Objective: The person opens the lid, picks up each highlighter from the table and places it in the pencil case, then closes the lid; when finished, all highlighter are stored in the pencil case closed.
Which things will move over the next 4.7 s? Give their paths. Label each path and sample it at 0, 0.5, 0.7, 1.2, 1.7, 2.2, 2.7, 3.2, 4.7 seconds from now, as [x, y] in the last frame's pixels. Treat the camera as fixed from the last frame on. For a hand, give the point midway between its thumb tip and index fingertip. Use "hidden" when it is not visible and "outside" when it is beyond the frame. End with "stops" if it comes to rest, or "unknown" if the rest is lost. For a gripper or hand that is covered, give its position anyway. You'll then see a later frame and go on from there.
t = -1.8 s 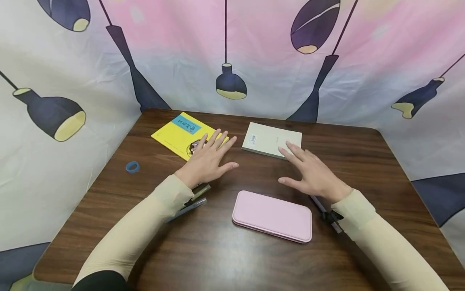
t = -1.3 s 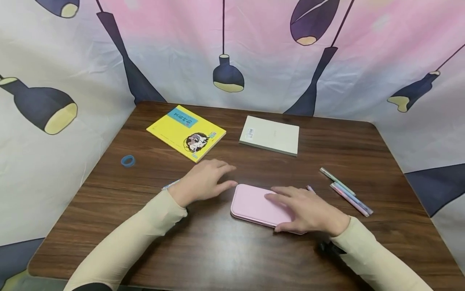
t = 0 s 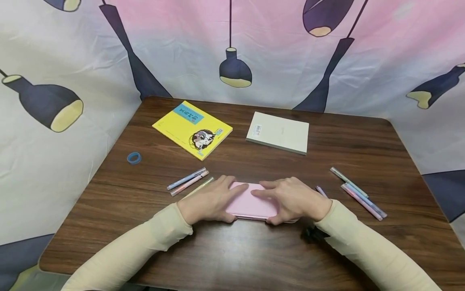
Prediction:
pink pencil case: [260, 202] [261, 202] [263, 205] [263, 204] [264, 191] stops
purple highlighter: [323, 193] [323, 193] [323, 193] [323, 193] [323, 193] [323, 193] [323, 193] [323, 193] [330, 207]
left hand: [236, 202] [238, 202] [239, 202] [229, 194] [226, 192] [228, 195] [228, 196] unknown
right hand: [254, 207] [258, 207] [259, 205] [263, 190] [268, 158] [266, 158] [281, 156] [323, 195] [325, 208]

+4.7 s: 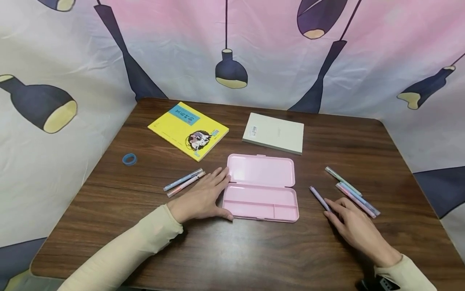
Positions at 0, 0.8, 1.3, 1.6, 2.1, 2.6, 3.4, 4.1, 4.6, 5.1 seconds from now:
purple highlighter: [325, 205] [326, 198] [311, 185] [298, 179] [276, 180] [253, 186] [249, 189] stops
right hand: [320, 207] [324, 201] [307, 188] [295, 182] [273, 183] [250, 189] [244, 192] [244, 193] [245, 193] [264, 186]

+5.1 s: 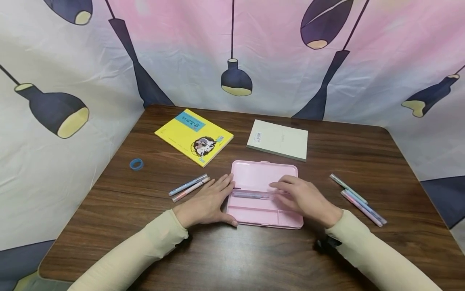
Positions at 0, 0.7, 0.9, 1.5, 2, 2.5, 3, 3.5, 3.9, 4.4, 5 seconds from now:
pink highlighter: [361, 209] [361, 209] [361, 209] [357, 205] [357, 207] [357, 207] [354, 204] [346, 193] [323, 182] [287, 182] [257, 189]
right hand: [268, 192] [347, 199] [356, 204] [353, 206] [350, 207] [349, 207] [348, 204] [340, 195] [318, 184] [281, 185] [252, 192]

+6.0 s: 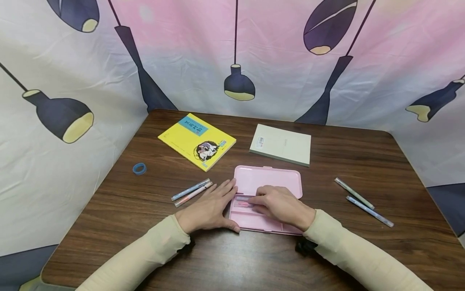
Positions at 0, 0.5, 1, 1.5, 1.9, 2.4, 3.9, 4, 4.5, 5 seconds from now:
blue highlighter: [371, 212] [371, 212] [371, 212] [371, 212] [371, 212] [370, 210] [341, 192] [334, 190] [302, 182] [278, 187]
right hand: [244, 207] [245, 207] [249, 207] [308, 197] [370, 207] [371, 218] [345, 200] [339, 198] [310, 191] [286, 195]

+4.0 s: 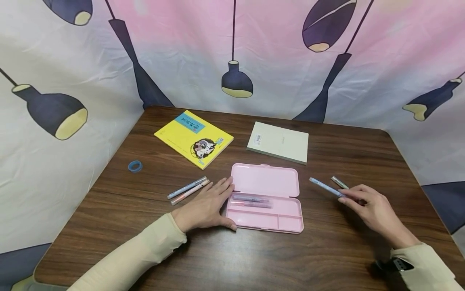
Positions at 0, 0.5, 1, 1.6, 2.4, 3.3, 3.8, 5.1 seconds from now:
blue highlighter: [332, 190] [304, 183] [278, 187] [256, 199] [253, 206] [254, 205] [252, 208] [251, 208]
right hand: [335, 196] [306, 189] [283, 193] [261, 204] [256, 207] [256, 207] [257, 206] [347, 193]

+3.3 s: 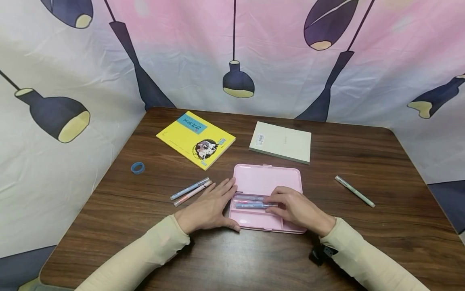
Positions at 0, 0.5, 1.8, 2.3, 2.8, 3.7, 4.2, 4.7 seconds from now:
green highlighter: [355, 192] [355, 192] [355, 192] [356, 190] [355, 191] [346, 186] [318, 179] [286, 187]
right hand: [259, 207] [260, 207] [352, 192] [354, 196] [354, 196] [345, 190] [316, 183] [283, 189]

